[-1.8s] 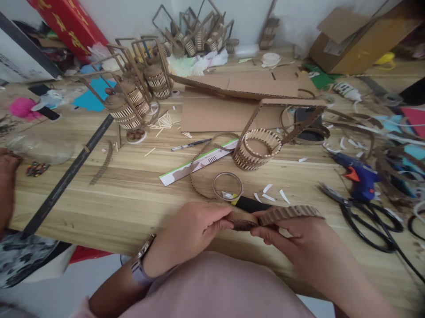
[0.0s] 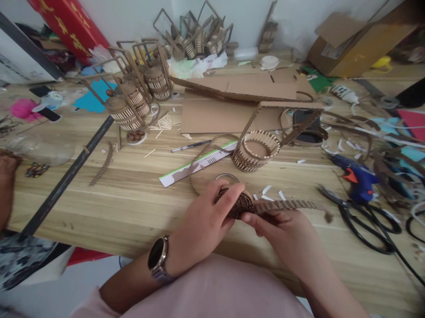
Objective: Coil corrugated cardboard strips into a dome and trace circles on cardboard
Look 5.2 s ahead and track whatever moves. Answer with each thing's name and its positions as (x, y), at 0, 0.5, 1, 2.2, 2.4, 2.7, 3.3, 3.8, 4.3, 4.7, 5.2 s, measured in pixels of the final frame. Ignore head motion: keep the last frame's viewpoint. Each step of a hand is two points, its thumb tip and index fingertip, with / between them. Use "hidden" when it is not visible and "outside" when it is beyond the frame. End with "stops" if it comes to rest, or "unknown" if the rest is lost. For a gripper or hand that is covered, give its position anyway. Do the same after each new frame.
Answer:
coiled corrugated cardboard disc: (236, 202) (235, 205) (235, 208) (235, 206) (233, 200) (234, 202) (232, 203) (229, 207) (232, 216) (235, 220) (232, 207)
left hand: (228, 210)/(244, 188) (235, 216)/(240, 181) (227, 213)/(245, 201) (230, 211)/(250, 202) (233, 208)/(240, 180) (226, 211)/(245, 193) (235, 208)/(230, 171) (239, 207)/(235, 194) (241, 215)/(239, 216) (248, 226)/(238, 218) (233, 212)/(246, 197)
right hand: (241, 211)/(255, 231) (239, 206)/(250, 228) (239, 213)/(250, 231) (238, 212)/(254, 235) (236, 208)/(248, 230) (235, 213)/(248, 233) (240, 211)/(253, 232) (234, 216)/(241, 227) (240, 222)/(240, 231) (240, 225)/(242, 238) (239, 210)/(249, 230)

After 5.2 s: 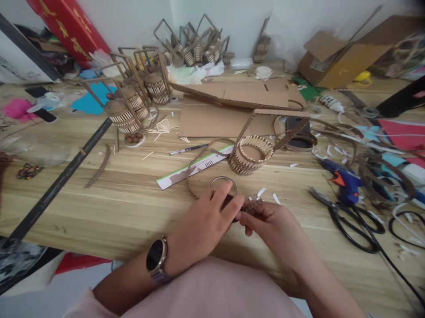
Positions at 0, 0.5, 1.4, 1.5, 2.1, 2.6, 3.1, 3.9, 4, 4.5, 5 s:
coiled corrugated cardboard disc: (228, 208) (226, 200) (201, 210) (203, 216) (212, 227) (209, 212) (216, 219) (222, 231) (222, 232) (218, 224) (223, 217)
thin roll of double-sided tape: (224, 188) (224, 188) (221, 189) (221, 188) (218, 187) (209, 177) (212, 182) (217, 187) (218, 188) (212, 183) (212, 183)
small white tape strip: hidden hidden hidden hidden hidden hidden hidden hidden hidden (261, 187) (252, 213)
left hand: (229, 213)/(242, 198) (231, 210)/(238, 186) (204, 222)/(210, 194) (206, 231)/(215, 201) (214, 254)/(227, 213) (214, 227)/(218, 195) (222, 237)/(226, 202) (229, 255)/(235, 212) (229, 258)/(235, 213) (225, 246)/(229, 206) (238, 245)/(236, 197)
right hand: (235, 211)/(245, 231) (230, 207)/(239, 224) (233, 203)/(227, 198) (226, 203)/(221, 201) (235, 194)/(236, 177) (259, 185)/(259, 177) (237, 188)/(231, 188) (239, 193)/(237, 195) (240, 193)/(237, 195) (257, 192)/(251, 177) (258, 212)/(253, 211)

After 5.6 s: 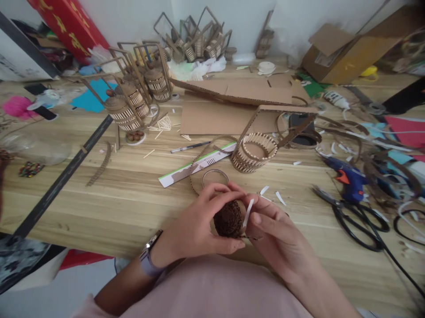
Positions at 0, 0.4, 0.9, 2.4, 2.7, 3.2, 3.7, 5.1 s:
coiled corrugated cardboard disc: (229, 219) (231, 221) (233, 224) (226, 211) stops
small white tape strip: (248, 214) (248, 209) (249, 214) (241, 207) (241, 208) (241, 207) (240, 208) (240, 211)
left hand: (245, 249)/(245, 195) (249, 254)/(246, 193) (250, 256)/(243, 194) (232, 225)/(237, 194) (230, 223)/(239, 197) (230, 223)/(240, 197) (231, 223)/(239, 198) (227, 219)/(237, 194)
right hand: (252, 214)/(244, 203) (246, 218)/(243, 203) (246, 232)/(241, 203) (248, 212)/(242, 217) (245, 211)/(245, 222) (245, 213)/(239, 215) (245, 213)/(239, 218) (249, 214)/(242, 217)

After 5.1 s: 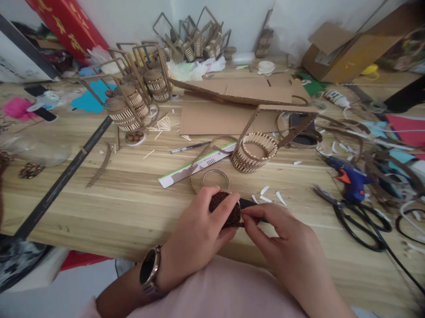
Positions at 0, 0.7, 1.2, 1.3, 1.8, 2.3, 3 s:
coiled corrugated cardboard disc: (225, 210) (231, 217) (229, 218) (229, 218) (228, 213) (234, 219) (241, 229)
small white tape strip: (240, 212) (251, 209) (295, 193) (301, 194) (304, 201) (308, 209) (308, 209)
left hand: (227, 220)/(237, 195) (230, 228)/(237, 191) (235, 237)/(234, 197) (236, 237)/(235, 197) (241, 232)/(234, 195) (243, 243)/(240, 198) (231, 227)/(253, 212)
right hand: (249, 215)/(243, 218) (262, 207)/(260, 216) (302, 195)/(304, 195) (305, 195)/(304, 196) (282, 218)/(280, 211) (256, 221)/(254, 225) (246, 239)/(238, 212)

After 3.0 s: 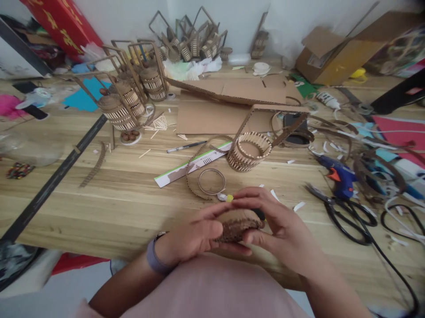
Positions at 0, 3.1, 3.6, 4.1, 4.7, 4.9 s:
coiled corrugated cardboard disc: (236, 226) (214, 213) (221, 212) (233, 219) (235, 223) (235, 224)
long corrugated cardboard strip: (193, 158) (295, 146) (327, 161) (370, 182) (261, 185) (257, 187)
left hand: (226, 224)/(248, 209) (200, 215)/(224, 198) (212, 200)/(235, 202) (228, 212)/(247, 212) (231, 223)/(247, 220) (229, 226)/(248, 220)
right hand: (241, 236)/(233, 210) (313, 201)/(311, 204) unknown

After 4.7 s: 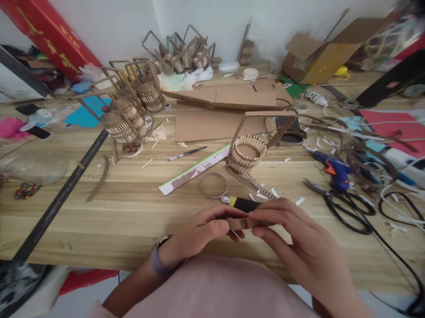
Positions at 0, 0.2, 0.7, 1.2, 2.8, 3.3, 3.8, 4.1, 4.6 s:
coiled corrugated cardboard disc: (239, 223) (238, 223) (224, 224) (222, 225) (223, 232) (226, 235) (253, 146) (254, 145) (247, 218)
long corrugated cardboard strip: (258, 185) (256, 188) (252, 184) (265, 191) (227, 187) (231, 183) (263, 190) (262, 188) (239, 191)
left hand: (235, 222)/(249, 219) (233, 225)/(251, 219) (230, 227)/(247, 215) (242, 236)/(248, 218) (237, 283)/(226, 196) (203, 240)/(241, 202) (236, 199)/(239, 203) (246, 193)/(243, 195) (255, 204)/(258, 201)
right hand: (258, 222)/(250, 220) (256, 224)/(249, 222) (245, 226)/(235, 223) (240, 229)/(228, 227) (249, 234)/(235, 236) (255, 238)/(243, 229) (263, 143)/(270, 157) (263, 142)/(270, 156) (256, 232)/(253, 230)

